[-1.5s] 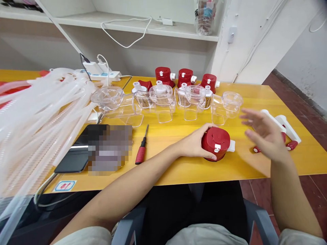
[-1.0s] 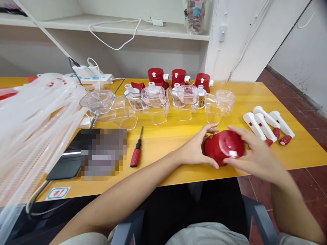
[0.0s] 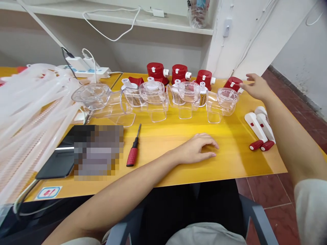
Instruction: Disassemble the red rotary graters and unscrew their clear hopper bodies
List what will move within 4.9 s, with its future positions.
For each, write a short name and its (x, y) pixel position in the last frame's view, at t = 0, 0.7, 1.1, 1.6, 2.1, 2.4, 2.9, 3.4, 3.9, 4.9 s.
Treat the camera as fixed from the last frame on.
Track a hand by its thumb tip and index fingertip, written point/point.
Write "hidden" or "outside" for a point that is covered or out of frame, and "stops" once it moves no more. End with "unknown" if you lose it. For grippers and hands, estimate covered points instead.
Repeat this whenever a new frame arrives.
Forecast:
white crank handle with red knob: (255, 129) (253, 132) (246, 173) (196, 196) (190, 187) (192, 191) (197, 200) (185, 176) (189, 167) (263, 148)
white tapered handle cover: hidden hidden hidden (199, 182) (195, 180) (198, 183) (202, 187) (239, 171) (229, 161) (229, 161)
left hand: (218, 156)/(217, 151) (217, 153)/(217, 152) (224, 152)/(223, 142) (190, 156)/(199, 158) (186, 149)/(193, 159) (194, 154)/(197, 160) (200, 159)/(204, 161) (177, 144)/(188, 150) (178, 144)/(185, 144) (201, 159)/(194, 147)
right hand: (240, 85)/(247, 76) (252, 132)/(259, 134) (236, 152)/(250, 153) (190, 188)/(201, 167) (198, 163)/(198, 154) (198, 161)/(199, 159) (202, 160)/(205, 164) (245, 142)/(248, 144) (228, 140)/(232, 140) (259, 139)/(266, 151)

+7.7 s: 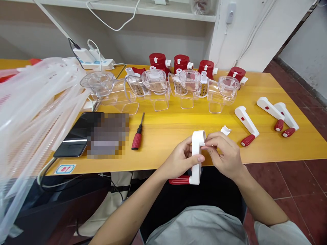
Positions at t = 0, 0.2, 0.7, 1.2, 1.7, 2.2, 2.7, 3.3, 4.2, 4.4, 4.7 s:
white crank handle with red knob: (196, 158) (195, 157) (184, 150) (196, 157) (182, 145) (185, 147) (184, 142) (250, 109) (255, 120) stops
white tapered handle cover: (200, 160) (200, 157) (190, 151) (200, 158) (237, 140) (222, 136) stops
left hand: (207, 157)/(203, 145) (205, 151)/(199, 147) (188, 138)/(192, 140) (206, 152)/(207, 145) (186, 129)/(189, 135) (187, 131)/(189, 134) (186, 136)/(180, 135) (196, 146)/(194, 133) (201, 145)/(198, 137) (202, 145)/(198, 137) (203, 146)/(200, 139)
right hand: (205, 144)/(204, 148) (207, 144)/(203, 148) (233, 135)/(235, 133) (207, 142)/(199, 144) (244, 125)/(242, 124) (231, 127)/(232, 127) (198, 158)/(196, 143) (255, 126)/(249, 126) (261, 126)/(259, 127) (280, 118)/(277, 115) (270, 123)/(275, 118)

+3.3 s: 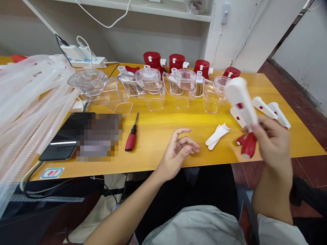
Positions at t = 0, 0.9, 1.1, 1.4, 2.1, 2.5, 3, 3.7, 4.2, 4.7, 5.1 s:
white crank handle with red knob: (244, 109) (249, 120) stops
white crank handle with red knob: (265, 108) (265, 108) (265, 108) (265, 109) (278, 110) (199, 134) (189, 159) (190, 160) (179, 152) (181, 147) (182, 143)
white tapered handle cover: hidden hidden hidden hidden hidden hidden (193, 161) (194, 160) (244, 143) (228, 140) (225, 143)
left hand: (191, 146)/(190, 133) (197, 145)/(194, 137) (198, 145)/(194, 137) (198, 146)/(196, 139) (198, 147)/(197, 142) (186, 154)/(192, 132) (195, 154)/(195, 152) (200, 155)/(199, 154) (180, 139)/(181, 149) unknown
right hand: (250, 126)/(244, 125) (256, 126)/(255, 126) (274, 118)/(271, 114) (264, 123)/(269, 118) (279, 114)/(281, 111) (210, 149)/(207, 137) (197, 149)/(195, 144) (202, 146)/(202, 153) (254, 127)/(256, 128) (235, 128)/(240, 135) (233, 129)/(233, 129)

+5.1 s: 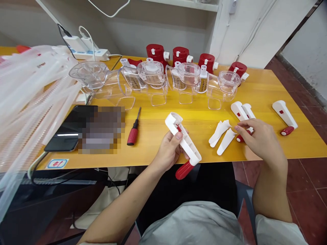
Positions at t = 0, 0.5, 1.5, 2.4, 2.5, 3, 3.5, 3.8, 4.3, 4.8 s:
white crank handle with red knob: (249, 112) (249, 112) (249, 112) (250, 115) (250, 115) (250, 115) (249, 115) (250, 115) (252, 119) (252, 119)
white crank handle with red knob: (183, 140) (188, 145) (260, 121) (256, 117) (256, 117) (256, 117) (256, 117) (257, 117) (260, 122) (260, 122)
white crank handle with red knob: (285, 114) (285, 114) (285, 114) (285, 114) (285, 114) (285, 114) (285, 114) (285, 114) (285, 114) (288, 121)
left hand: (184, 131)/(184, 134) (195, 155)/(182, 145) (196, 141)/(193, 148) (199, 144)/(194, 150) stops
right hand: (236, 126)/(236, 127) (194, 158)/(195, 155) (263, 126)/(262, 130) (244, 120)/(252, 114) (244, 121)/(252, 115) (243, 121)/(253, 113) (243, 121)/(249, 119) (245, 123)/(251, 116) (268, 117)/(283, 108) (288, 125)/(292, 126)

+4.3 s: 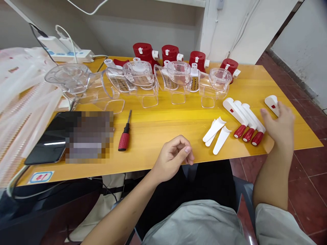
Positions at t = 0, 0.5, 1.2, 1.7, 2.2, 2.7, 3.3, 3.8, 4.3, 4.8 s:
white crank handle with red knob: (274, 106) (278, 116) (187, 140) (181, 162) (184, 161) (182, 159) (183, 158) (173, 150) (172, 148) (171, 146)
white tapered handle cover: hidden hidden hidden (188, 163) (191, 162) (190, 160) (191, 157) (215, 143) (214, 131) (216, 136)
left hand: (193, 145)/(188, 152) (194, 144)/(189, 152) (187, 156)/(185, 131) (192, 160)/(193, 146) (196, 160)/(198, 144) (192, 156)/(196, 143) (195, 153)/(197, 140) (182, 138)/(182, 142) (172, 132)/(180, 136) (169, 131)/(180, 134)
right hand: (260, 112)/(274, 103) (280, 119)/(284, 120) (195, 153)/(198, 151) (193, 148)/(193, 146) (196, 143)/(197, 147) (199, 142)/(197, 146) (198, 140)/(194, 143) (221, 129)/(220, 130) (221, 122)/(223, 122) (220, 123)/(221, 122)

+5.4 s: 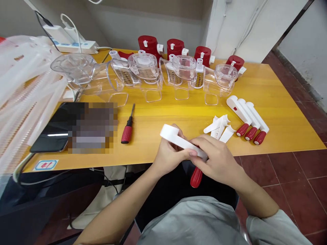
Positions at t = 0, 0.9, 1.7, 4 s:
white crank handle with red knob: (239, 111) (239, 111) (240, 110) (240, 71)
white crank handle with red knob: (249, 114) (249, 114) (247, 110) (246, 71)
white crank handle with red knob: (258, 117) (258, 117) (255, 112) (251, 73)
white crank handle with red knob: (184, 144) (266, 119) (261, 113) (256, 75)
left hand: (200, 154)/(180, 139) (195, 139)/(191, 138) (198, 141)/(192, 139) (202, 149)/(199, 154)
right hand: (189, 154)/(188, 148) (259, 122)/(262, 119) (245, 118)/(255, 114) (252, 95)/(252, 72)

